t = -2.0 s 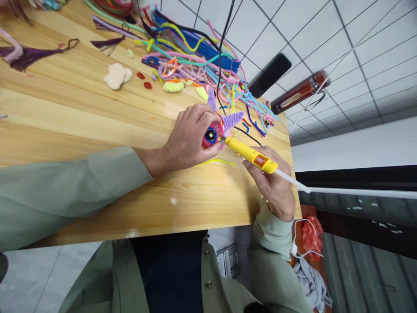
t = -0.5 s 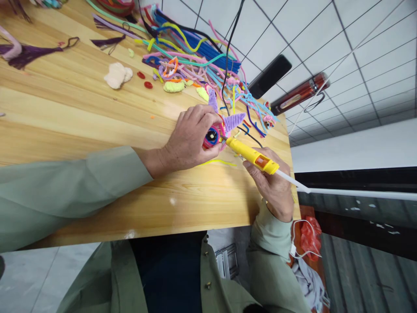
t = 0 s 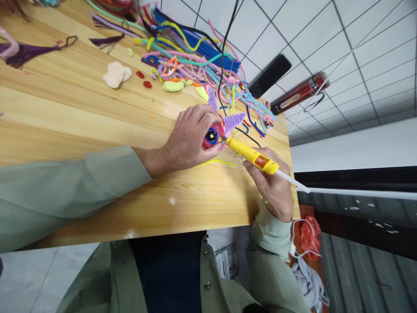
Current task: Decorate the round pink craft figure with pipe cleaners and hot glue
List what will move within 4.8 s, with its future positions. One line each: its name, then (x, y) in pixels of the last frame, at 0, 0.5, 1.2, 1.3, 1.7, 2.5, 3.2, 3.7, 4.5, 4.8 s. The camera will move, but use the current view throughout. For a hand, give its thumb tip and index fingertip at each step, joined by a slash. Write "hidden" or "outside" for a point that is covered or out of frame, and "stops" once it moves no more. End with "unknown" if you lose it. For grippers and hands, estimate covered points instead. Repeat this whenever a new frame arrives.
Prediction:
yellow hot glue gun: (253, 156) (253, 157) (281, 150) (314, 137) (289, 147) (280, 143) stops
right hand: (243, 163)/(241, 155) (243, 163)/(242, 156) (259, 159)/(262, 152) (295, 144)/(289, 144) (287, 143)/(292, 143) (257, 142)/(252, 140) (222, 136)/(218, 133) (219, 138)/(219, 134) stops

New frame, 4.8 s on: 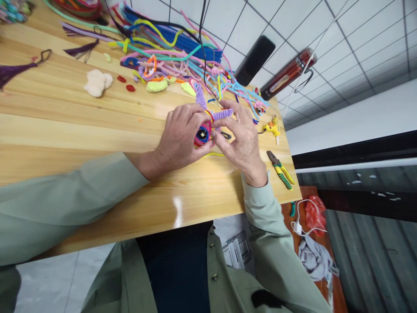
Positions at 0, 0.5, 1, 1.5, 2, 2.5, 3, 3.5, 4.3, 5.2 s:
left hand: (211, 137)/(210, 122) (208, 139)/(210, 122) (210, 138)/(208, 121) (209, 126)/(207, 124) (204, 124)/(202, 121) (202, 125)/(202, 121) (203, 126)/(204, 122) (205, 128)/(204, 122) stops
right hand: (209, 135)/(207, 128) (212, 133)/(208, 127) (213, 133)/(208, 127) (207, 132)/(207, 121) (205, 130)/(209, 114) (212, 131)/(217, 120) (217, 131)/(220, 123) (229, 128)/(229, 127) (230, 131)/(230, 123) (232, 128)/(232, 125)

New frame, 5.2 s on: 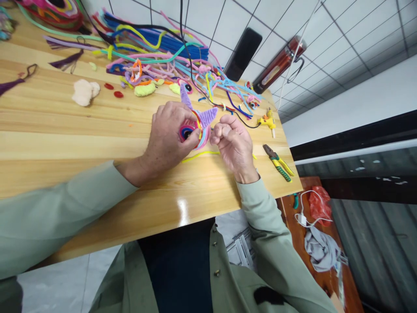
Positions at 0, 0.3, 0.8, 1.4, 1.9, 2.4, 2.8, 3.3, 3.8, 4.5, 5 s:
left hand: (197, 130)/(194, 123) (196, 130)/(194, 123) (193, 132)/(193, 120) (191, 133)/(192, 119) (192, 133)/(189, 118) (193, 132)/(183, 114) (193, 132)/(180, 109) (189, 133)/(184, 114) (190, 130)/(188, 115) (191, 128)/(188, 115) (209, 134)/(206, 136)
right hand: (219, 125)/(221, 121) (221, 124)/(226, 122) (195, 141)/(201, 120) (192, 144)/(198, 120) (189, 143)/(197, 120) (188, 144)/(196, 120) (188, 144)/(196, 120) (196, 139)/(198, 119) (196, 139)/(198, 119) (198, 137)/(200, 118) (223, 129)/(221, 142)

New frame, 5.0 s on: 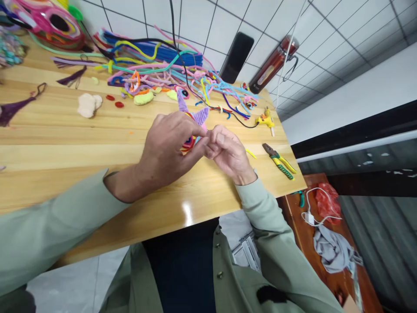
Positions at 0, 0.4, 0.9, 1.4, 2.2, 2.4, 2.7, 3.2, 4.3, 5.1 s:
left hand: (204, 137)/(202, 138) (204, 142)/(203, 145) (202, 141)/(196, 152) (201, 141)/(200, 148) (202, 141)/(199, 146) (201, 140)/(200, 146) (201, 139)/(201, 144) (196, 120)/(191, 129) (176, 131)/(184, 126) (181, 129)/(179, 122)
right hand: (215, 131)/(217, 143) (208, 135)/(212, 144) (208, 135)/(212, 148) (207, 135)/(212, 147) (206, 139)/(212, 147) (210, 136)/(215, 146) (214, 133)/(213, 144) (233, 119)/(235, 129) (232, 117)/(229, 122) (228, 120)/(228, 125)

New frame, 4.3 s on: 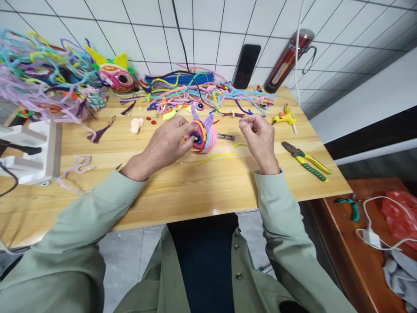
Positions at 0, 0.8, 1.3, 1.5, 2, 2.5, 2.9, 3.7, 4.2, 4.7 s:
left hand: (191, 137)/(197, 132) (194, 134)/(193, 129) (194, 136)/(196, 135) (193, 127)/(191, 131) (199, 130)/(199, 129) (194, 124)/(191, 127) (193, 131)/(197, 129) (203, 132)/(192, 132) (209, 140)/(190, 117) (193, 138)/(188, 119)
right hand: (237, 119)/(238, 124) (233, 122)/(236, 126) (233, 123)/(235, 127) (234, 123)/(235, 127) (213, 134)/(217, 126) (201, 147)/(202, 130) (203, 148)/(202, 129) (196, 142)/(205, 129) (206, 146)/(215, 116) (219, 145)/(219, 121)

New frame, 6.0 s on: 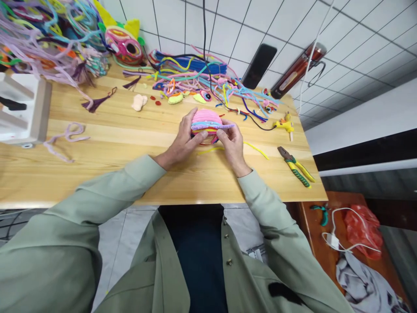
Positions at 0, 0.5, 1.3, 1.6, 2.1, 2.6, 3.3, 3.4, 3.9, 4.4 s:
round pink craft figure with purple ears: (207, 127) (206, 126) (205, 126) (207, 127) (209, 128) (202, 121) (200, 124) (200, 124) (202, 124) (200, 120)
left hand: (205, 135)/(197, 110) (208, 141)/(198, 109) (194, 123)/(199, 110) (194, 124)/(200, 109) (197, 126)/(201, 109) (198, 113)/(200, 108) (203, 129)/(194, 107) (201, 125)/(194, 107) (196, 112)/(196, 112) (200, 120)/(197, 108)
right hand: (215, 130)/(217, 122) (216, 129)/(217, 122) (222, 125)/(218, 119) (221, 126)/(220, 121) (220, 126)/(221, 123) (214, 112)/(212, 111) (212, 120)/(211, 118) (212, 119)/(212, 116) (216, 113)/(212, 118) (214, 116)/(211, 113)

